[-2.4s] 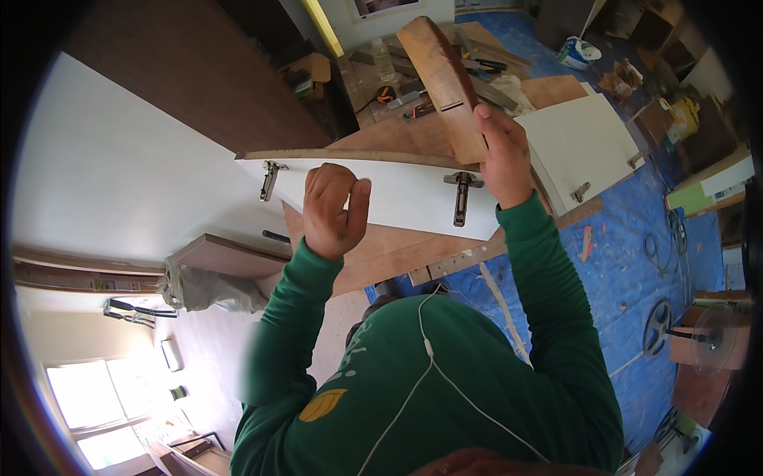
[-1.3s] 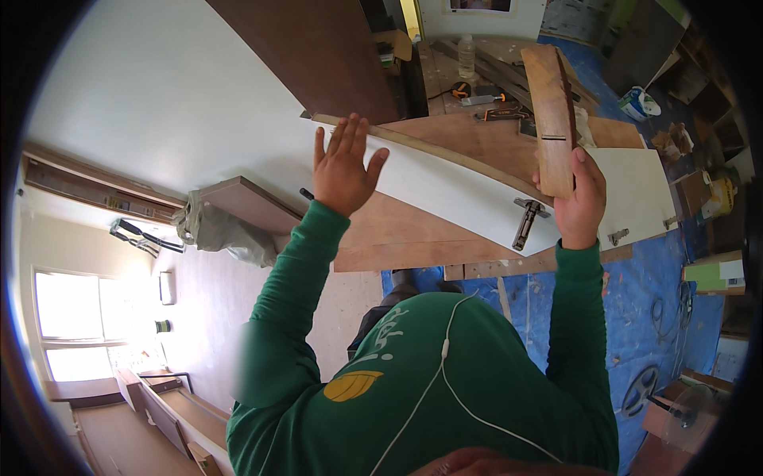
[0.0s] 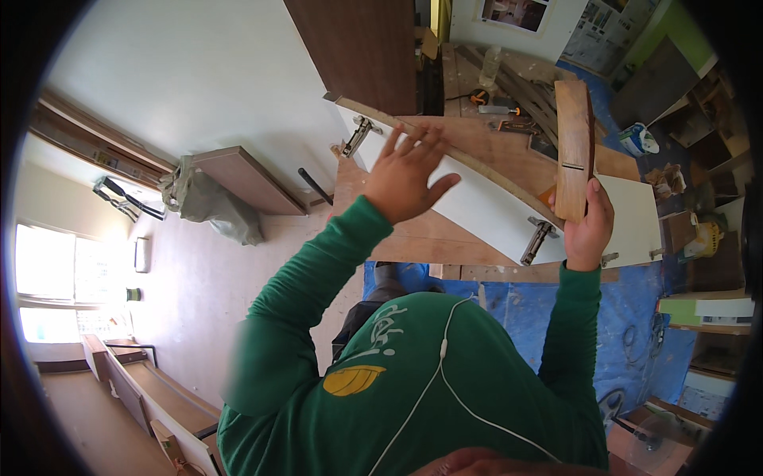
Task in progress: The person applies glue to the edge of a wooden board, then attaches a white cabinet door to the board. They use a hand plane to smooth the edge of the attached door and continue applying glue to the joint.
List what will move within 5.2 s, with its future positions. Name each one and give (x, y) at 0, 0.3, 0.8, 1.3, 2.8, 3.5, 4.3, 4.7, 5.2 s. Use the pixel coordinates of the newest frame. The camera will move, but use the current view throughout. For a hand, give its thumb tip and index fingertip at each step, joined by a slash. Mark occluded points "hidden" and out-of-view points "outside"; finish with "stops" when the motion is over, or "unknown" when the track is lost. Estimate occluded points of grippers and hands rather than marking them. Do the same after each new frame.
white and brown hinged cabinet door: (459, 193) (440, 180) (443, 176) (414, 174) (433, 170) (433, 158) (453, 170) (491, 176) (521, 191)
wooden hand plane: (575, 150) (576, 151) (573, 136) (360, 97) (544, 187) (605, 198) (647, 204) (575, 201) (551, 193)
left hand: (455, 177)/(446, 137) (372, 125)/(357, 95) (324, 93)/(353, 102) (329, 100)/(359, 102) (332, 103)/(359, 118) (351, 104)/(357, 80) (518, 244)/(544, 210) (527, 229)/(542, 206) (534, 229)/(533, 205)
right hand: (598, 181)/(573, 175) (598, 181)/(576, 174) (568, 165)/(570, 143) (370, 116)/(378, 86) (555, 222)/(572, 190) (600, 220)/(603, 211) (648, 225)/(638, 213) (571, 218)/(578, 217) (548, 209)/(563, 203)

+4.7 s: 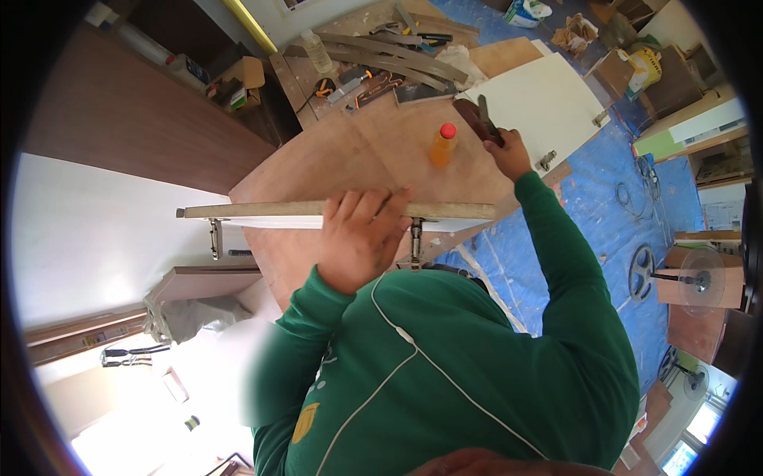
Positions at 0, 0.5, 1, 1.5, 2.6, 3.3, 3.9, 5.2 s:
white and brown hinged cabinet door: (320, 215) (359, 207) (349, 209) (323, 221) (325, 219) (319, 217) (339, 220) (336, 205)
wooden hand plane: (480, 123) (454, 128) (452, 136) stops
black sanding block: (423, 92) (423, 92) (423, 92) (423, 92) (413, 90) (404, 81) (448, 160) (447, 186)
left hand: (407, 224)/(408, 190) (415, 219)/(401, 193) (416, 221)/(400, 192) (260, 217)/(233, 190) (339, 224)/(301, 188) (342, 223)/(302, 191) (240, 195)/(230, 182) (170, 197)/(196, 200)
right hand: (485, 143)/(494, 137) (459, 147)/(471, 131) (467, 197)/(448, 204) (473, 193)/(451, 201) (416, 103)/(416, 90) (409, 96)/(399, 78) (474, 187)/(410, 134) (459, 219)/(423, 161)

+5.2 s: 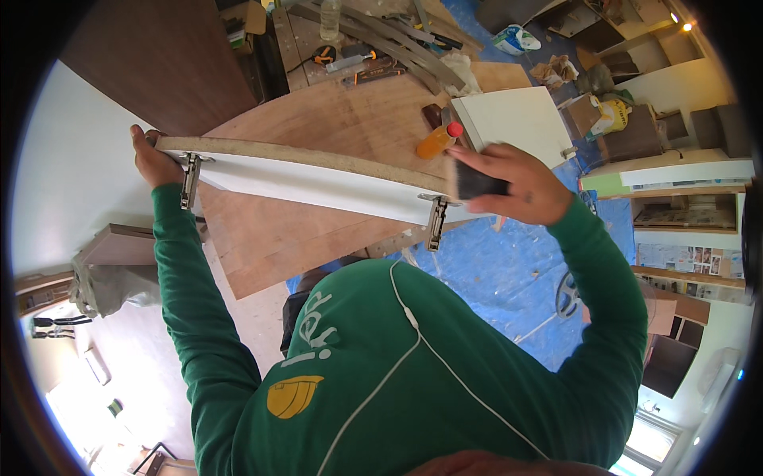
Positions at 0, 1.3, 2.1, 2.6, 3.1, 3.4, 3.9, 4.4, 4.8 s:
white and brown hinged cabinet door: (322, 176) (320, 184) (293, 188) (289, 189) (312, 175) (315, 187) (318, 189) (275, 174) (256, 184)
black sanding block: (479, 178) (265, 147) (178, 135) (193, 125) (491, 93) (401, 80) (356, 119) (370, 114) (370, 114)
left hand: (133, 129)/(161, 140) (148, 121)/(172, 131) (137, 136)/(182, 132) (135, 127)/(183, 127) (176, 124)/(176, 131) (176, 136)/(164, 133) (168, 135)/(152, 132) (168, 132)/(160, 128) (159, 156)/(175, 153)
right hand: (477, 211)/(456, 151) (280, 181)/(244, 127) (178, 157)/(182, 108) (193, 147)/(199, 96) (475, 105)/(473, 83) (394, 104)/(396, 87) (360, 130)/(350, 111) (331, 170)/(354, 184) (297, 171)/(335, 193)

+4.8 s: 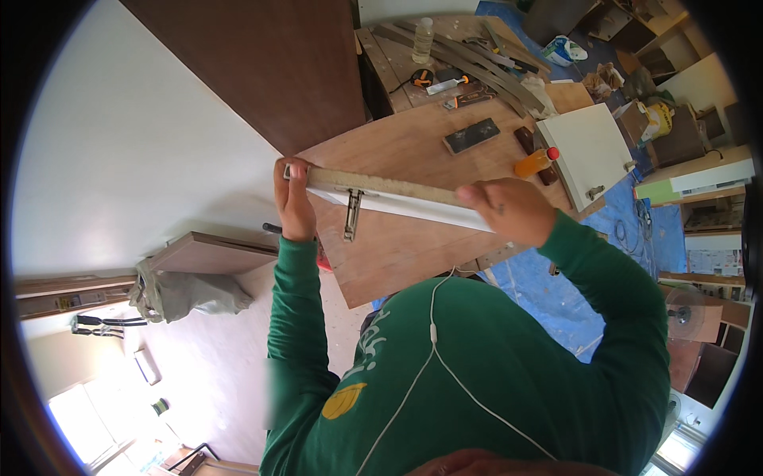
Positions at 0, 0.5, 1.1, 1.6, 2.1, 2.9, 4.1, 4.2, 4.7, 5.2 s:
white and brown hinged cabinet door: (411, 200) (457, 230) (457, 239) (471, 237) (480, 233) (478, 234) (480, 239) (480, 239) (482, 250) (483, 268)
left hand: (291, 166)/(306, 165) (258, 232)/(297, 212) (268, 236)/(289, 234) (263, 237)/(284, 233) (261, 235)/(277, 230) (239, 238)/(256, 232) (241, 248)/(261, 241) (240, 249)/(261, 241) (253, 261)/(261, 252) (252, 288)/(269, 269)
right hand: (461, 190)/(479, 209) (292, 231)/(328, 232) (524, 210)/(531, 223) (599, 223)/(598, 205) (584, 234)/(590, 216) (575, 238)/(589, 221) (593, 222)/(580, 223) (594, 222)/(580, 222) (581, 258)/(580, 228) (557, 296)/(564, 253)

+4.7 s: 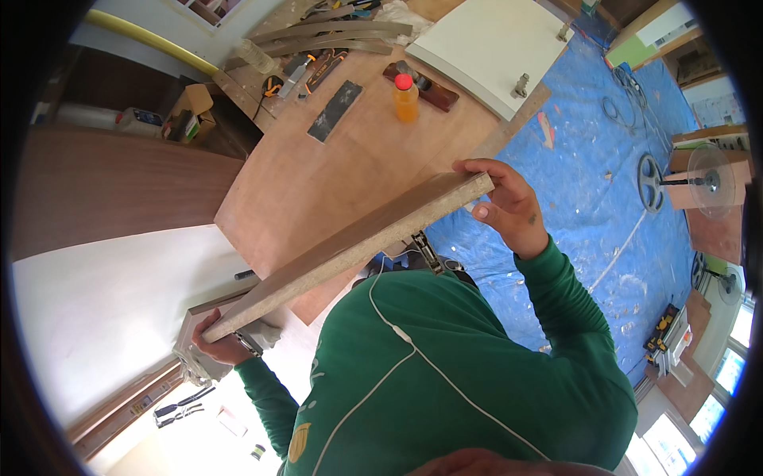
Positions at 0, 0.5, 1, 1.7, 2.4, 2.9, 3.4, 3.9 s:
white and brown hinged cabinet door: (352, 248) (370, 262) (378, 254) (395, 273) (409, 267) (407, 269) (411, 273) (409, 276)
left hand: (202, 328)/(205, 319) (203, 350)/(214, 329) (216, 275)/(222, 246) (497, 224)/(503, 223) (479, 212)/(499, 212) (476, 214)/(495, 219) (483, 217)/(501, 222) (491, 227)/(506, 226)
right hand: (474, 211)/(466, 163) (462, 273)/(462, 205) (458, 270)/(464, 197) (458, 268)/(470, 173) (450, 277)/(462, 183) (450, 274)/(457, 188) (454, 274)/(459, 201) (500, 150)/(499, 156)

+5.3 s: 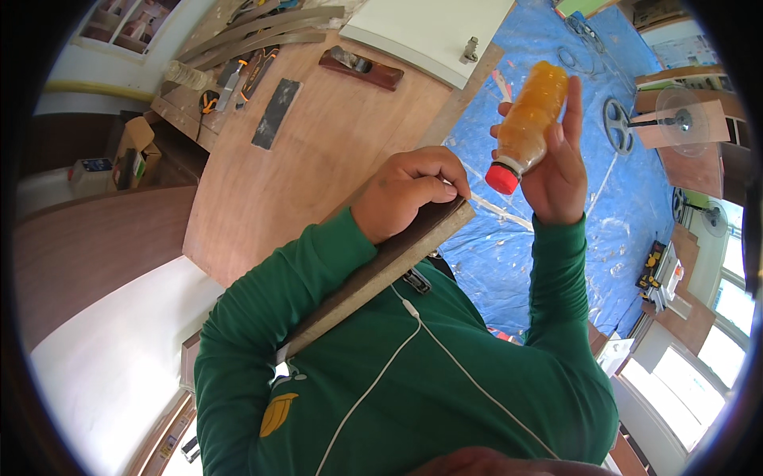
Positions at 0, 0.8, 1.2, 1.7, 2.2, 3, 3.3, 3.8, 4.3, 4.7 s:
white and brown hinged cabinet door: (376, 271) (377, 274) (381, 274) (384, 276) (389, 277) (387, 283) (388, 277) (388, 276) (380, 277) (379, 276)
orange glue bottle with red cap: (528, 125) (548, 163) (551, 192) (538, 219) (546, 234) (495, 315) (504, 300) (558, 214) (543, 173) (531, 159)
left hand: (443, 196)/(461, 199) (456, 190)/(470, 194) (460, 187)/(475, 193) (468, 187)/(482, 196) (470, 191)/(485, 199) (469, 195)/(484, 203) (468, 188)/(483, 196) (466, 190)/(482, 195) (459, 197)/(474, 197) (449, 196)/(467, 195)
right hand: (565, 121)/(558, 77) (566, 171)/(567, 134) (567, 196)/(585, 149) (569, 216)/(595, 167) (563, 231)/(602, 174) (505, 275)/(590, 229) (502, 259)/(584, 209) (586, 210)/(602, 161) (577, 172)/(559, 140) (557, 154)/(531, 134)

